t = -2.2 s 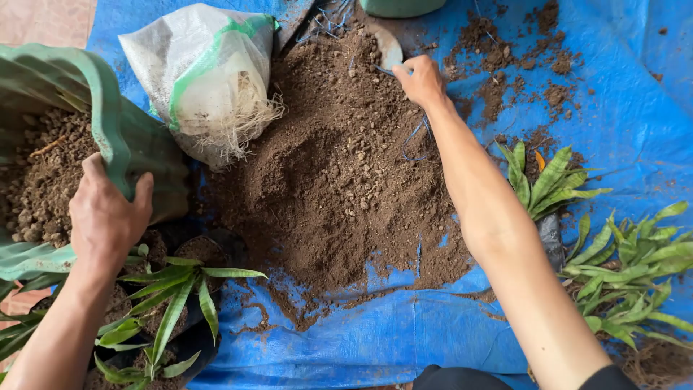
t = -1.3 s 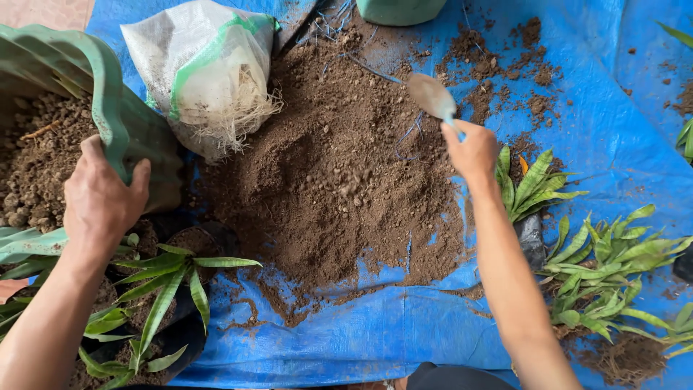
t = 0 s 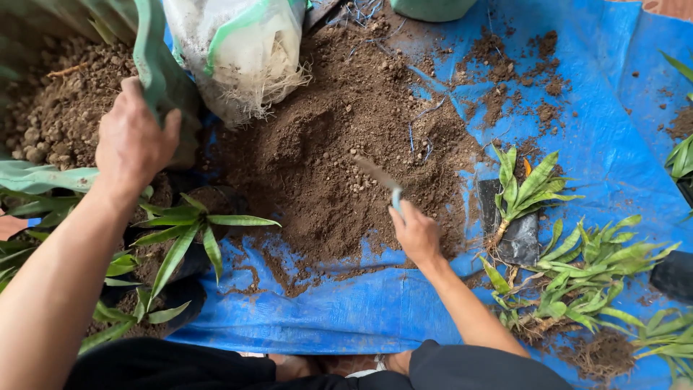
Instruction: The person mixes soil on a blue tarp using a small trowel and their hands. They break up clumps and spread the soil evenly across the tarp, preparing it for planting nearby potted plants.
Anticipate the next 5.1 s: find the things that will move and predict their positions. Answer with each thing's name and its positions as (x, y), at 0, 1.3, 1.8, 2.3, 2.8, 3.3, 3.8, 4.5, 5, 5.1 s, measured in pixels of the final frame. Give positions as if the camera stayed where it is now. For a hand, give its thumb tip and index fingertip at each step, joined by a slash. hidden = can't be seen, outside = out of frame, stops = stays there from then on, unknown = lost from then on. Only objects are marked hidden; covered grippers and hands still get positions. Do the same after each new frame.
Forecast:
small trowel with blue handle: (390, 187) (385, 202) (378, 205) (380, 202) (376, 206) (377, 211) (375, 210) (372, 222) stops
left hand: (176, 112)/(142, 96) (160, 105)/(128, 85) (151, 101)/(131, 88) (153, 104)/(131, 88) (154, 103)/(125, 78) (146, 102)/(127, 80) (155, 105)/(126, 79) (151, 103)/(127, 80) stops
right hand: (391, 209)/(395, 214) (386, 228)/(391, 228) (380, 225)/(390, 231) (381, 226)/(387, 228) (379, 228)/(386, 228) (380, 231)/(387, 234) (378, 233)/(385, 230) (378, 245)/(382, 239) (381, 248)/(393, 249) (380, 248)/(393, 249)

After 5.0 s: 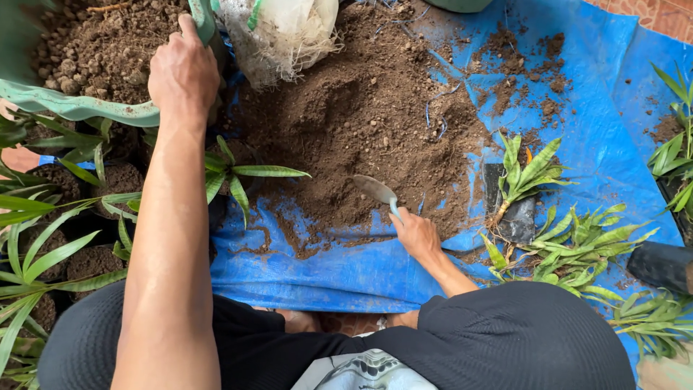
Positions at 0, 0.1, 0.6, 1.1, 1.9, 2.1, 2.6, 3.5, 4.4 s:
small trowel with blue handle: (387, 198) (387, 196) (388, 196) (388, 189) (391, 194) (412, 159) (403, 161) (404, 153) (390, 148)
right hand: (391, 217)/(402, 219) (391, 216)/(402, 219) (393, 215)/(400, 221) (392, 211)/(402, 218) (392, 215)/(398, 216) (409, 177)/(412, 185) (403, 177)/(413, 184) (403, 171)/(415, 180) (390, 161)/(400, 170)

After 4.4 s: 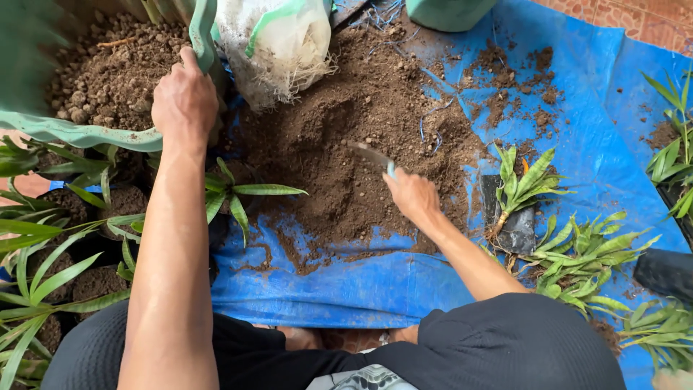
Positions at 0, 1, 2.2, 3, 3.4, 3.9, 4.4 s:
small trowel with blue handle: (386, 164) (386, 165) (379, 162) (379, 155) (380, 164) (389, 160) (396, 173)
right hand: (386, 177)/(396, 186) (386, 181)/(399, 184) (382, 179)/(393, 188) (383, 173)/(393, 179) (382, 178)/(390, 182) (392, 177)/(401, 189) (398, 190)/(409, 202)

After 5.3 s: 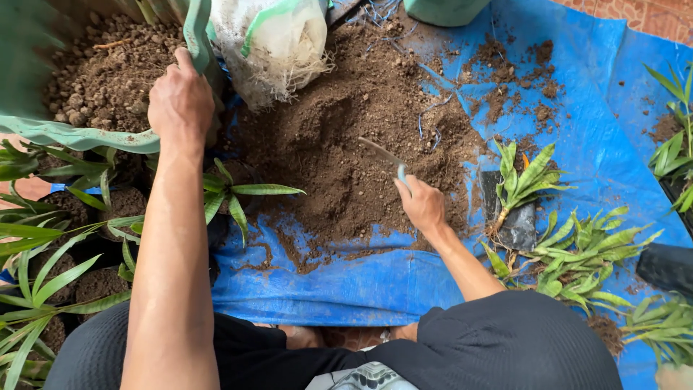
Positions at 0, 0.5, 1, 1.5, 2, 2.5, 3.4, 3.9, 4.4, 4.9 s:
small trowel with blue handle: (395, 164) (397, 178) (432, 157) (470, 177) stops
right hand: (396, 183)/(402, 191) (398, 195)/(410, 202) (437, 175)/(433, 180) (365, 182)/(372, 159) (378, 158)/(381, 183) (392, 147)/(385, 160) (378, 162)/(380, 162) (384, 157)/(385, 156) (380, 190)/(383, 187) (383, 153)/(372, 152)

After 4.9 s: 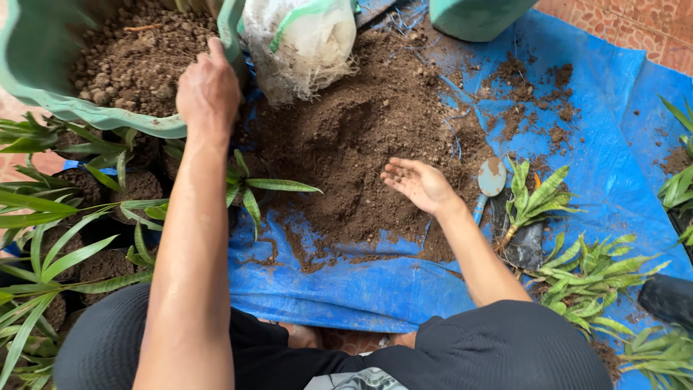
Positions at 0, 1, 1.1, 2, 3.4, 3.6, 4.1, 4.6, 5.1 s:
right hand: (402, 162)/(390, 160) (368, 207)/(366, 196) (370, 207)/(370, 201) (395, 178)/(380, 177) (351, 78)/(343, 83) (400, 150)/(394, 143) (402, 178)/(404, 179) (433, 163)/(446, 157) (437, 161)/(444, 156)

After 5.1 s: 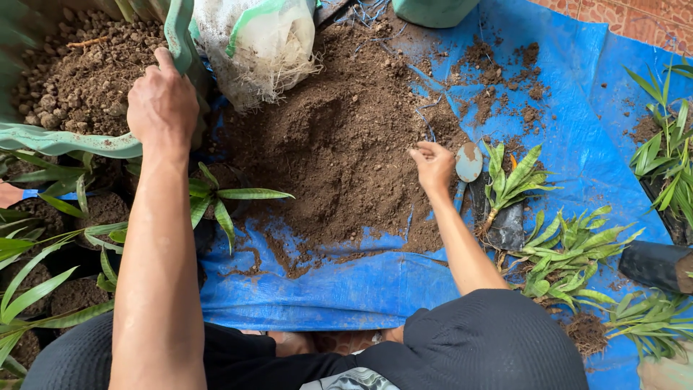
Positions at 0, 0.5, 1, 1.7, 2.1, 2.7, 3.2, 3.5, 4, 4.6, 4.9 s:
left hand: (169, 68)/(155, 49) (171, 64)/(156, 50) (168, 67)/(154, 47) (169, 64)/(157, 50) (174, 66)/(161, 61) (174, 65)/(161, 56) (175, 64)/(160, 63) (171, 64)/(159, 67) (173, 68)/(154, 53) stops
right hand: (411, 150)/(418, 144) (425, 154)/(425, 149) (434, 141)/(436, 135) (506, 120)/(503, 120) (430, 137)/(431, 139) (538, 91)/(532, 90) (430, 132)/(432, 134) (465, 120)/(458, 125) (421, 137)/(425, 155) (439, 140)/(435, 138) (398, 147)/(395, 163)

